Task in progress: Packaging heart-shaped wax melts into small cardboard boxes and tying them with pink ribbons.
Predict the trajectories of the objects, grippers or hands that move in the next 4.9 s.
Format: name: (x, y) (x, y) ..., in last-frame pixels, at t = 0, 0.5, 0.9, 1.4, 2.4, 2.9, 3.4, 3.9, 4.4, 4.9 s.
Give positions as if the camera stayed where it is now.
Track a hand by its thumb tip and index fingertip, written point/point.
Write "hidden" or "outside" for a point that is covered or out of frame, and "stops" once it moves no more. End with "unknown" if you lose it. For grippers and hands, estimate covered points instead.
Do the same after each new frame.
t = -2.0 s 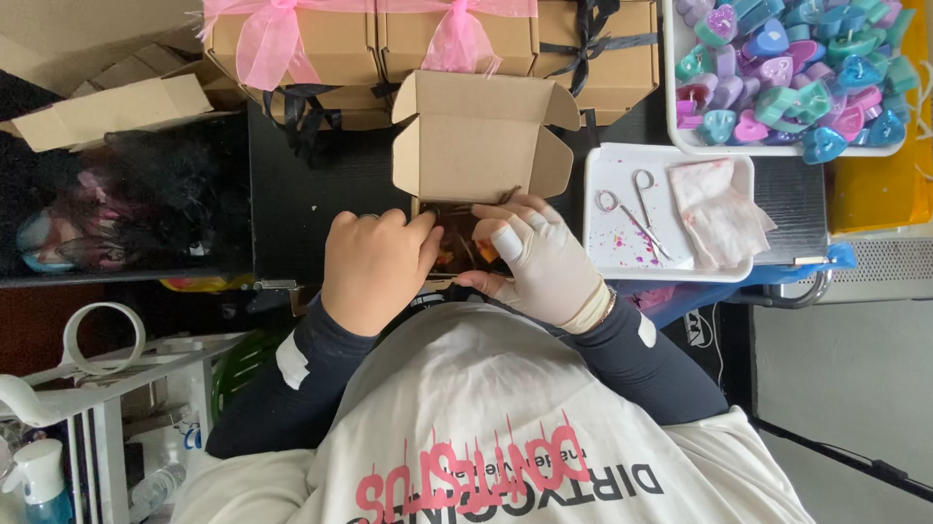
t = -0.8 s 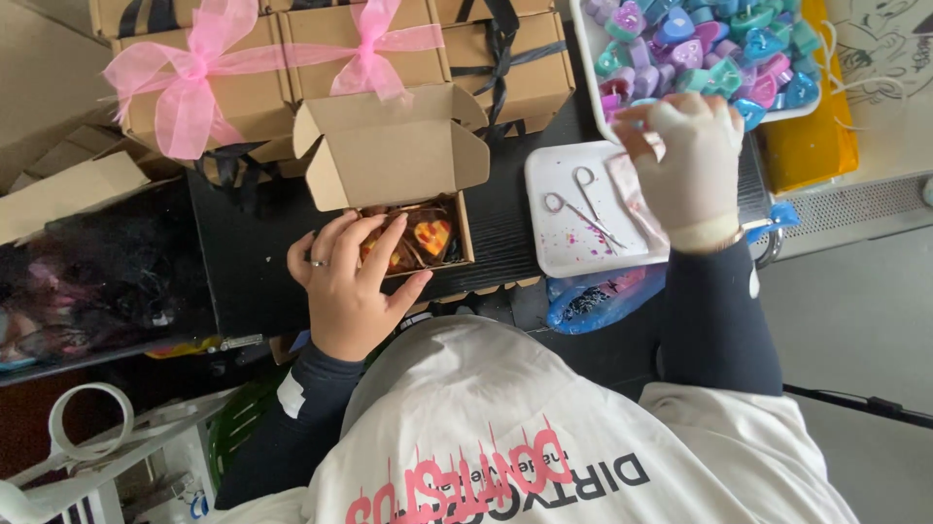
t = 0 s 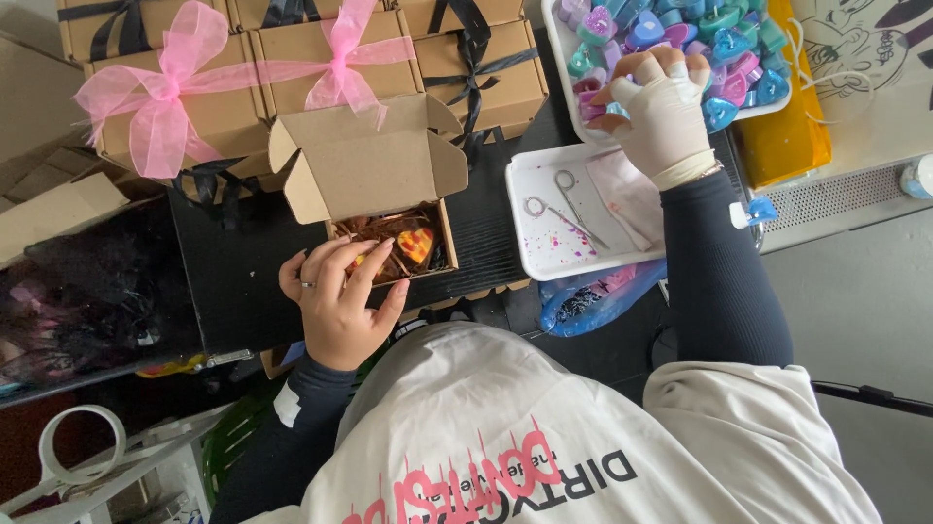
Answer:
purple heart-shaped wax melt: (592, 102) (499, 292) (490, 295) (492, 296) (510, 278) (513, 268) (560, 242) (534, 252) stops
pink-stained white wipe: (627, 194) (627, 194) (627, 194) (627, 194) (664, 195) (542, 283) (631, 241) (582, 247) (548, 253) (558, 276)
left hand: (405, 280)/(386, 247) (486, 313)/(483, 258) (470, 300)/(489, 266) (497, 343)/(485, 258) (519, 310)/(518, 258) (527, 293)/(519, 245) (567, 268)/(558, 222) (547, 274)/(533, 231) (528, 281)/(518, 249) (543, 283)/(535, 245)
right hand: (607, 126)/(611, 107) (529, 302)/(514, 298) (514, 306)/(521, 267) (504, 302)/(503, 277) (642, 216)/(658, 201) (530, 295)/(543, 297) (647, 259)/(651, 251) (584, 265)/(596, 259) (553, 265)/(558, 288) (569, 296)/(569, 321)

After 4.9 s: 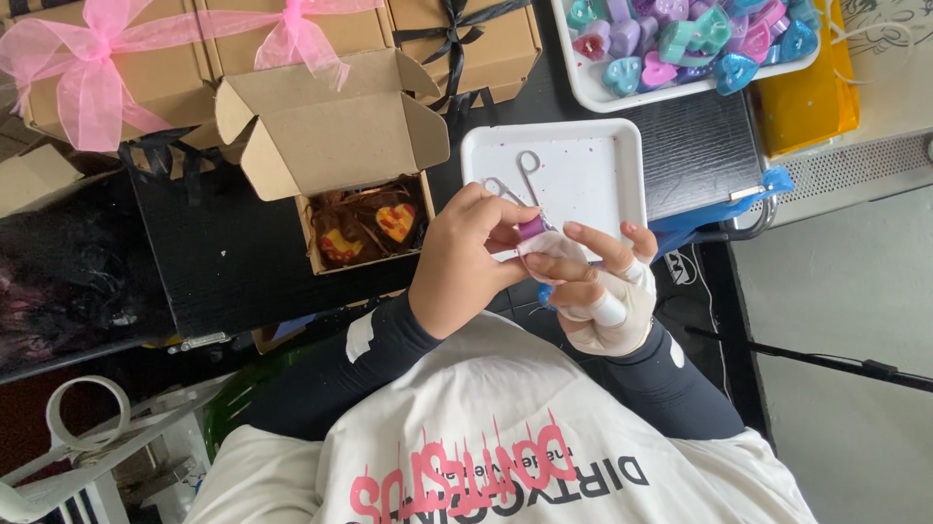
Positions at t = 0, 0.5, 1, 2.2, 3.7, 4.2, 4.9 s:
purple heart-shaped wax melt: (531, 227) (529, 244) (525, 241) (493, 281) (409, 277) (391, 278) (400, 272)
pink-stained white wipe: (554, 252) (597, 221) (563, 276) (596, 170) (570, 182) stops
left hand: (538, 259)/(530, 217) (529, 262)/(535, 217) (526, 259)/(523, 219) (475, 296)/(513, 255) outside (0, 280)/(0, 260) (24, 215)/(14, 217)
right hand: (566, 274)/(565, 302) (607, 236)/(631, 209) (563, 281)/(568, 256) (585, 177)/(598, 158) (406, 296)/(389, 269) (387, 301)/(372, 274) (396, 293)/(382, 264)

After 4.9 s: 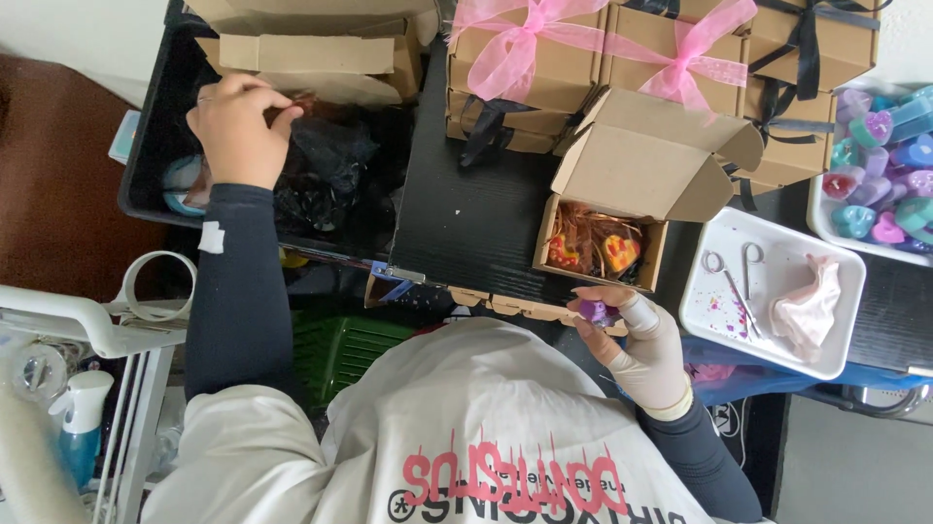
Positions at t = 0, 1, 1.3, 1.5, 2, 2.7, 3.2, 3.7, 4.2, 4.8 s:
purple heart-shaped wax melt: (593, 311) (574, 338) (609, 344) (629, 352) (646, 345) (641, 336) (648, 346) (651, 352) (626, 350) (650, 339)
brown organza pouch: hidden (507, 287) (552, 314) (565, 312) (574, 333) (579, 329) (582, 308) (563, 348) (553, 342) (542, 300)
left hand: (292, 110)/(285, 108) (509, 258)/(494, 273) (561, 281)/(538, 296) (567, 276)/(541, 300) (581, 298)/(554, 314) (585, 300)/(569, 313) (577, 269)/(552, 283) (581, 315)/(542, 308) (583, 278)/(590, 292) (539, 253)/(542, 235)
right hand: (578, 326)/(582, 297) (536, 344)/(553, 318) (566, 343)/(595, 326) (579, 347)/(609, 337) (587, 350)/(636, 325) (592, 339)/(632, 325) (597, 339)/(623, 335) (604, 357)/(625, 349) (600, 381)/(608, 366) (602, 349)/(609, 348)

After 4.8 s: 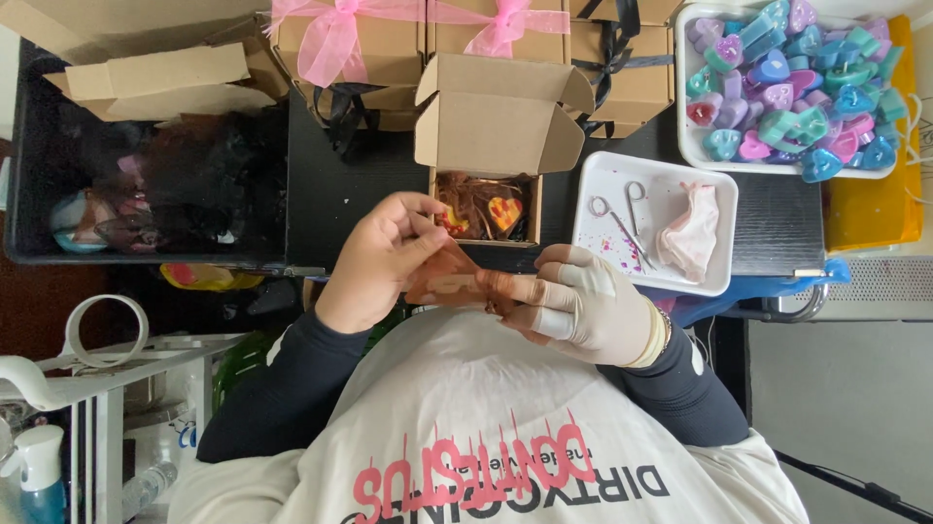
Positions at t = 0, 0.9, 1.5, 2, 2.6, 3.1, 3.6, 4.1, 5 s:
purple heart-shaped wax melt: (552, 296) (582, 271) (513, 287) (503, 285) (490, 282) (486, 301) (462, 285) (449, 294) (487, 245)
brown organza pouch: (449, 279) (473, 287) (488, 291) (481, 293) (486, 279) (491, 287) (477, 267) (458, 282) (492, 246)
left hand: (440, 233)/(441, 213) (480, 299)/(489, 256) (499, 306)/(514, 242) (502, 309)/(510, 239) (510, 315)/(511, 228) (491, 266)/(514, 252) (443, 231)/(466, 225) (409, 213)/(425, 225) (494, 270)/(492, 224)
right hand: (516, 315)/(515, 313) (578, 315)/(582, 258) (533, 290)/(514, 259) (515, 293)/(501, 283) (515, 291)/(522, 276) (510, 295)/(520, 278) (526, 272)/(544, 242) (549, 276)/(570, 253) (532, 258)/(545, 228)

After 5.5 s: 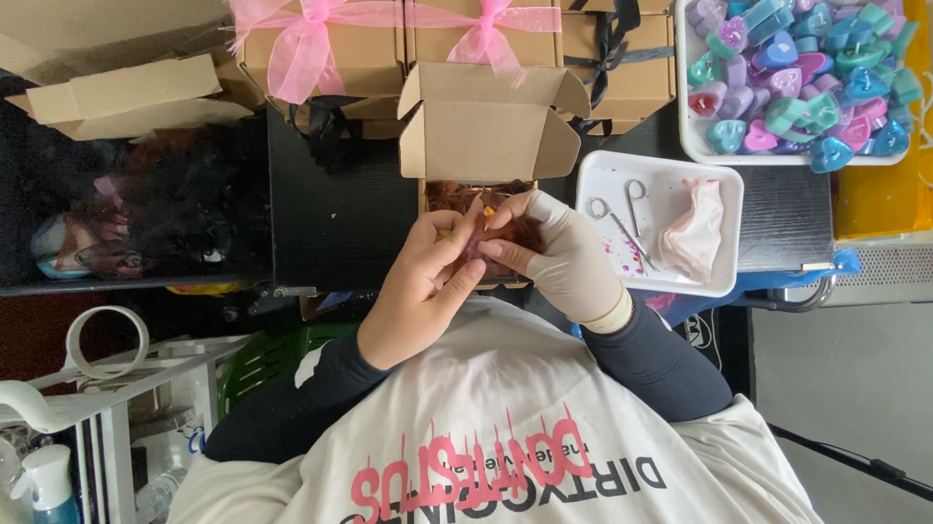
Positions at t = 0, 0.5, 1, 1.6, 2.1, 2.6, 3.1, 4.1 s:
purple heart-shaped wax melt: (475, 247) (490, 233) (482, 252) (459, 256) (455, 240) (462, 221) (459, 231) hidden
brown organza pouch: (487, 240) (477, 236) (474, 243) (472, 240) (457, 240) (465, 225) (467, 234) (455, 224)
left hand: (482, 267)/(483, 208) (468, 270)/(439, 196) (480, 280)/(464, 204) (477, 278)/(458, 226) (463, 269)/(444, 197) (438, 255)/(436, 227) (442, 241)/(428, 243) (430, 237)/(422, 209)
right hand: (493, 249)/(494, 226) (488, 255)/(497, 210) (487, 258)/(479, 199) (473, 255)/(472, 204) (451, 277)/(461, 202) (468, 241)/(474, 196) (468, 262)/(474, 217) (457, 235)/(457, 209)

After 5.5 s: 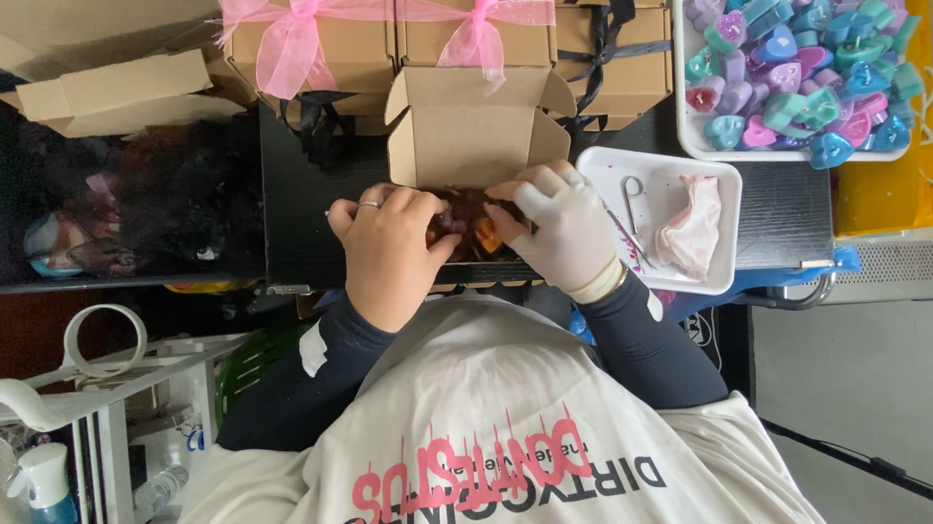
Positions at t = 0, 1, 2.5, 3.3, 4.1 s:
small cardboard box: (475, 178) (481, 238) (485, 287) (517, 234) (547, 228)
purple heart-shaped wax melt: (448, 221) (455, 240) hidden hidden hidden
brown organza pouch: (456, 218) (464, 244) hidden hidden hidden
left hand: (452, 238)/(439, 215) (464, 303)/(401, 189) (456, 320)/(439, 275) (483, 279)/(477, 189) (503, 271)/(503, 185)
right hand: (495, 207)/(498, 195) (528, 325)/(549, 204) (525, 322)/(539, 280) (670, 315)/(682, 321) (659, 287)/(664, 282)

